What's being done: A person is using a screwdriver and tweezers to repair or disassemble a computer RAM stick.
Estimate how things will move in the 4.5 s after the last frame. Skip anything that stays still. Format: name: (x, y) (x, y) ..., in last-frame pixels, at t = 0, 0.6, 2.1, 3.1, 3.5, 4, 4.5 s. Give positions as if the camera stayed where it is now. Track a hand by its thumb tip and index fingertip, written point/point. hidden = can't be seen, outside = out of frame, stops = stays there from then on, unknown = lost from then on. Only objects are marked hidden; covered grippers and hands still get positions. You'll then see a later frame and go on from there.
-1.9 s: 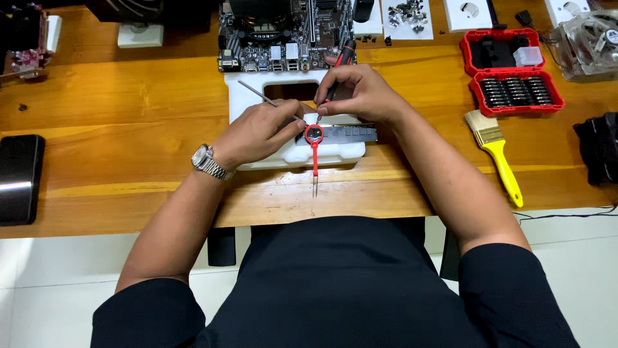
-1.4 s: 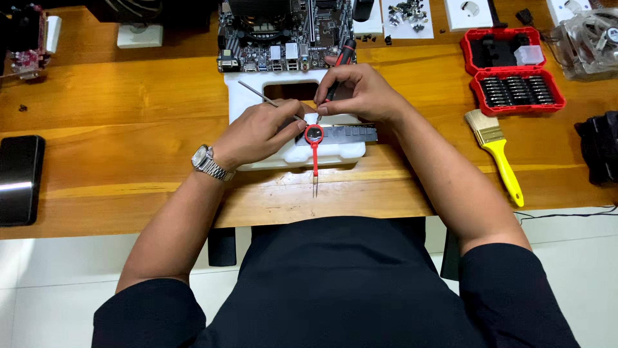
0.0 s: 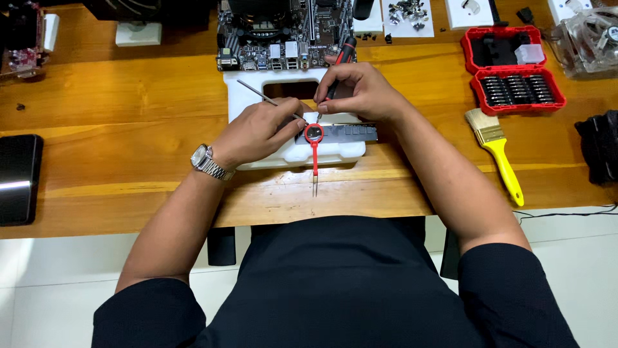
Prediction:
thin silver metal tool: (272, 102) (273, 103) (272, 102) (271, 102) (270, 101) (267, 97) (239, 84)
left hand: (302, 123)/(304, 117) (302, 123)/(302, 118) (302, 124)/(302, 118) (302, 123)/(303, 118) (301, 122)/(302, 118) (299, 113)/(301, 111) (266, 82)/(274, 95)

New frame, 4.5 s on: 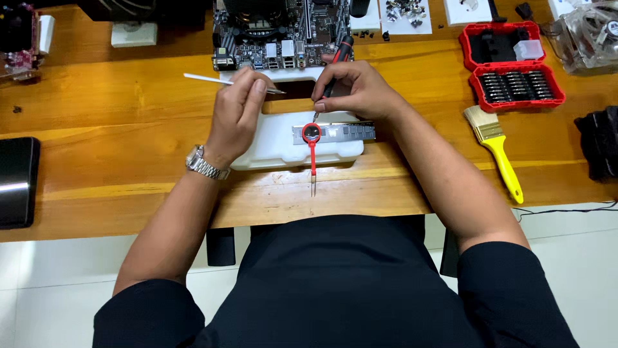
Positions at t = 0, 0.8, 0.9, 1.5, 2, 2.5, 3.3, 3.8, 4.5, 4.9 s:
thin silver metal tool: (235, 84) (258, 90) (264, 93) (246, 79) (240, 86) (245, 87) (261, 97) (267, 101) stops
left hand: (262, 82)/(271, 95) (286, 101)/(280, 99) (289, 105)/(282, 103) (274, 87)/(272, 93) (279, 92)/(275, 81) (272, 86)/(273, 98) (292, 107)/(289, 76) (298, 114)/(291, 78) stops

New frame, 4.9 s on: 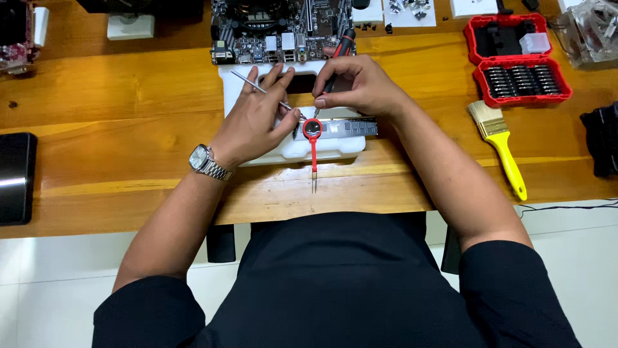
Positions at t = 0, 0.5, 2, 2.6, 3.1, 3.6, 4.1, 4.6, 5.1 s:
red and black screwdriver: (334, 73) (334, 74) (334, 75) (336, 72) (397, 77) (398, 96) (397, 98) (402, 98) (404, 98)
thin silver metal tool: (269, 96) (269, 95) (270, 96) (261, 90) (240, 83) (245, 86) (251, 89) stops
left hand: (299, 113)/(293, 71) (298, 112)/(293, 72) (299, 112)/(294, 71) (289, 102)/(283, 85) (265, 87)/(259, 97) (271, 96)/(261, 103) (271, 102)/(268, 107) (280, 100)/(270, 107) (279, 99)/(268, 107)
right hand: (315, 105)/(320, 96) (314, 104)/(319, 95) (314, 106)/(319, 97) (315, 100)/(321, 91) (377, 97)/(380, 94) (380, 118)/(374, 115) (376, 121)/(372, 114) (386, 117)/(381, 116) (387, 117)/(384, 116)

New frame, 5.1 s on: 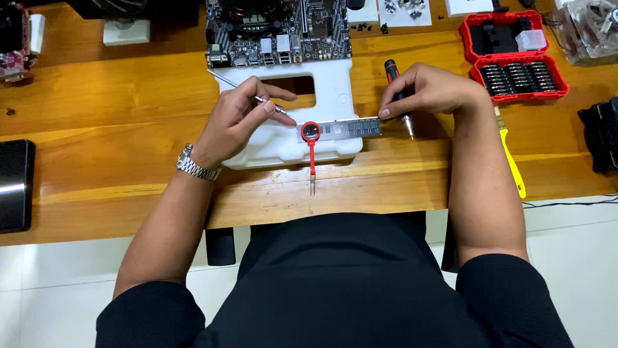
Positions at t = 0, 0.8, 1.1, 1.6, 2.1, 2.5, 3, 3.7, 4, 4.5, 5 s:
red and black screwdriver: (400, 98) (391, 57) (366, 66) (347, 76) (341, 78) stops
thin silver metal tool: (250, 93) (251, 93) (253, 95) (261, 98) (264, 101) stops
left hand: (274, 101)/(263, 110) (280, 107)/(276, 102) (281, 107)/(270, 107) (289, 111)/(279, 114) (292, 115)/(281, 115) stops
right hand: (384, 117)/(380, 116) (378, 86)/(375, 64) (348, 94)/(348, 79) (329, 105)/(331, 91) (323, 107)/(321, 96) stops

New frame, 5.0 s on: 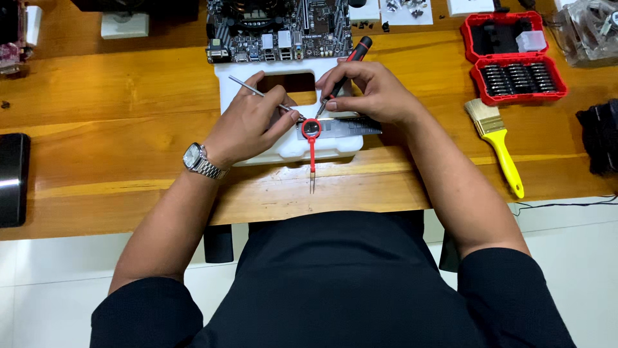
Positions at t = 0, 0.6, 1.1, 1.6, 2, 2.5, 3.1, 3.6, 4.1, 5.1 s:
red and black screwdriver: (344, 76) (344, 76) (344, 76) (344, 76) (344, 76) (343, 76) (341, 77) (342, 77) (342, 76) (396, 43)
right hand: (327, 106)/(325, 97) (326, 107)/(325, 96) (326, 106)/(325, 96) (327, 106)/(325, 97) (327, 106)/(325, 96) (326, 106)/(325, 95) (324, 108)/(323, 97) (325, 107)/(322, 96) (325, 106)/(323, 94) (378, 48)/(380, 43)

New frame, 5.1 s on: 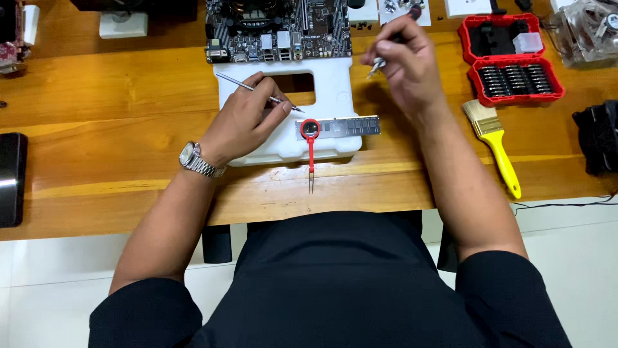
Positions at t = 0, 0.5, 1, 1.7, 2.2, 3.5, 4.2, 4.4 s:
red and black screwdriver: (394, 44) (401, 51) (445, 39) (449, 36) (446, 38) (440, 40) stops
right hand: (376, 50)/(379, 44) (390, 39)/(383, 40) (449, 4)/(445, 36) (455, 1)/(446, 35) (452, 3)/(440, 34) (443, 6)/(432, 35) stops

